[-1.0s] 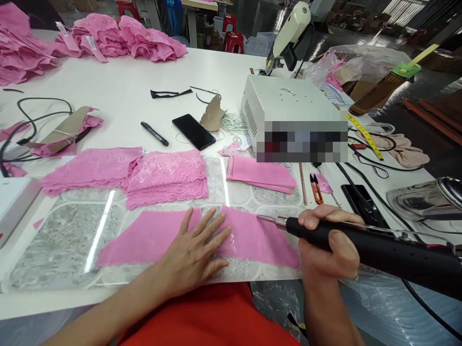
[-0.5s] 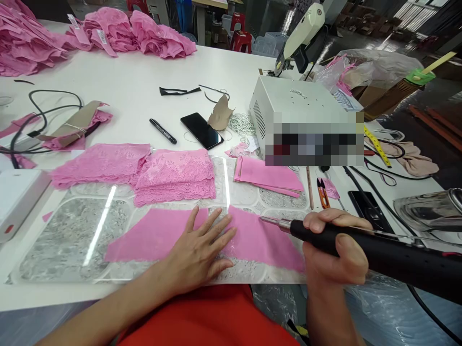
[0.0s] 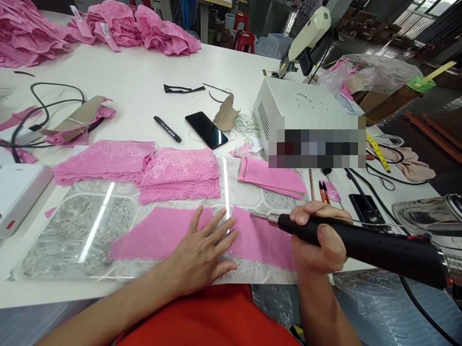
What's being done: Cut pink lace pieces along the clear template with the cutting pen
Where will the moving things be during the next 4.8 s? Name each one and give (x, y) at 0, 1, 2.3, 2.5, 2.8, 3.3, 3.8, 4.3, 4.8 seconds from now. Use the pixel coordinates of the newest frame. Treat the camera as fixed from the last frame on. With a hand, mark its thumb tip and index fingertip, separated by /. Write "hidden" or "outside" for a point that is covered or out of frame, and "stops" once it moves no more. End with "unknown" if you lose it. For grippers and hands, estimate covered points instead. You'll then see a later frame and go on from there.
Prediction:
black cutting pen: (365, 245) (334, 247) hidden hidden hidden (300, 284) stops
pink lined lace panel: (159, 234) (159, 234) (159, 234) (159, 234) (159, 234) (159, 234) (173, 244) (170, 246) (138, 209)
pink lined lace panel: (261, 240) (261, 240) (261, 240) (260, 232) (259, 230) (209, 220) (181, 232) (177, 237) (152, 198)
left hand: (236, 265)/(238, 234) (225, 284)/(232, 253) (260, 299)/(250, 291) (302, 281)/(293, 283) (309, 272)/(301, 275) (168, 223)/(172, 224) (125, 254)/(127, 253) (118, 271)/(127, 257) (79, 173)/(88, 180)
right hand: (321, 225)/(319, 217) (296, 232)/(295, 223) unknown

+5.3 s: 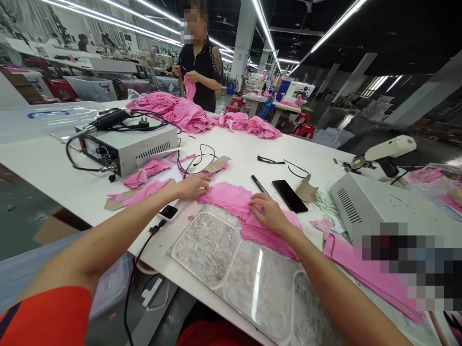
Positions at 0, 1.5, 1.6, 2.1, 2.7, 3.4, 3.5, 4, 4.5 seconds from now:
pink lace piece: hidden (265, 239) (255, 255) (248, 263) (249, 268) (238, 260) (240, 258) (248, 272) (293, 269)
pink lace piece: hidden (263, 243) (253, 258) (247, 266) (249, 271) (240, 261) (242, 260) (250, 275) (245, 266)
left hand: (210, 192)/(208, 194) (240, 232)/(236, 236) (229, 240)/(225, 246) (225, 278)/(222, 271) (218, 271)/(218, 272) (209, 264)/(208, 271) (210, 264)/(209, 271) (215, 273)/(212, 277) (242, 289)/(249, 286)
right hand: (254, 206)/(251, 208) (289, 261)/(280, 259) (278, 276)/(269, 275) (267, 291)/(258, 286) (264, 299)/(262, 305) (231, 278)/(229, 279) (222, 273)/(221, 271) (220, 258)/(222, 266) (322, 278)/(318, 279)

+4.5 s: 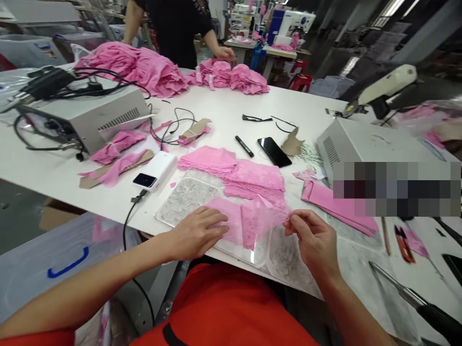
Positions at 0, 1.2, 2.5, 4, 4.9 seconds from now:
pink lace piece: (267, 213) (304, 240) (311, 245) hidden hidden
sheer pink mesh piece: (339, 207) (339, 207) (335, 196) (297, 233) (303, 238)
sheer pink mesh piece: hidden hidden (342, 198) (306, 237) (312, 242)
left hand: (221, 235)/(229, 232) (301, 216)/(297, 220) (329, 188)/(322, 190) (345, 277)/(342, 272) (348, 267)/(344, 276)
right hand: (290, 215)/(289, 218) (346, 258)/(338, 255) (355, 212)/(350, 209) (367, 280)/(367, 274) (372, 283)/(369, 274)

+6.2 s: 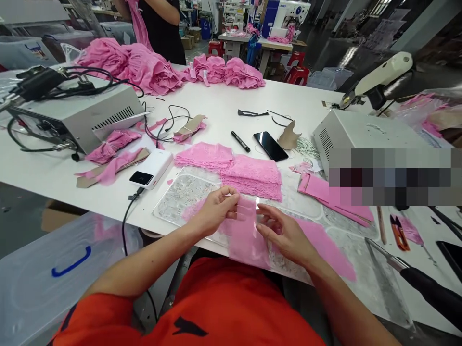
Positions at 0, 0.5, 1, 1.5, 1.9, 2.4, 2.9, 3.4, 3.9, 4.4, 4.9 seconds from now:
sheer pink mesh piece: (245, 231) (228, 211) (225, 211) (227, 211) (224, 211) (223, 211) (224, 211) (235, 202) stops
left hand: (248, 193)/(237, 199) (207, 193)/(205, 197) (193, 213)/(195, 215) (210, 199)/(209, 205) (215, 178)/(210, 185) (192, 210)/(192, 215) (200, 216)/(203, 214) (214, 228)/(225, 213) (273, 237)/(289, 233) (300, 249)/(320, 241) (302, 249)/(322, 239)
right hand: (257, 226)/(255, 209) (248, 204)/(244, 191) (254, 231)/(248, 233) (225, 226)/(234, 223) (241, 208)/(241, 213) (250, 228)/(238, 229) (256, 224)/(242, 224) (280, 235)/(264, 230) (362, 274)/(354, 256) (369, 282)/(364, 263) (366, 281)/(362, 264)

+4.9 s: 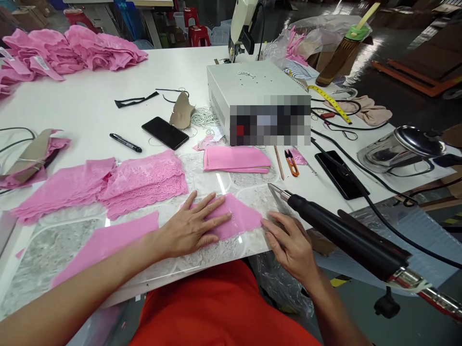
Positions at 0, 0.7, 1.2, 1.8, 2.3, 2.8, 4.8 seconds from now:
black cutting pen: (348, 235) (348, 235) (348, 235) (348, 235) (368, 244) (397, 257) hidden
left hand: (218, 237)/(232, 216) (220, 236)/(232, 214) (224, 236)/(235, 214) (238, 237)/(253, 223) (239, 236)/(253, 223) (240, 236)/(253, 224) (199, 244)/(210, 230)

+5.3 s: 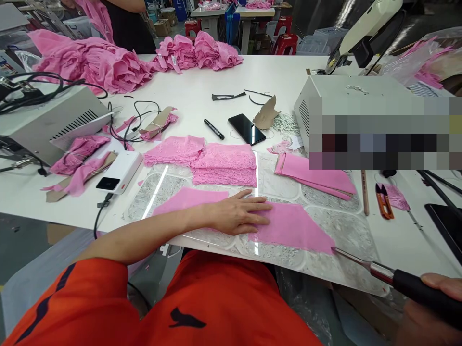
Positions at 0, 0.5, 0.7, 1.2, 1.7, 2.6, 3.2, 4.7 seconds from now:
black cutting pen: hidden (384, 283) (358, 272) (346, 263) (338, 263) (288, 247) (280, 242) (135, 216)
left hand: (257, 232)/(268, 224) (257, 232)/(268, 224) (257, 232)/(268, 225) (257, 233)/(269, 225) (258, 229)/(270, 220) (205, 241)/(219, 229) (205, 244)/(219, 229) (154, 214)/(174, 211)

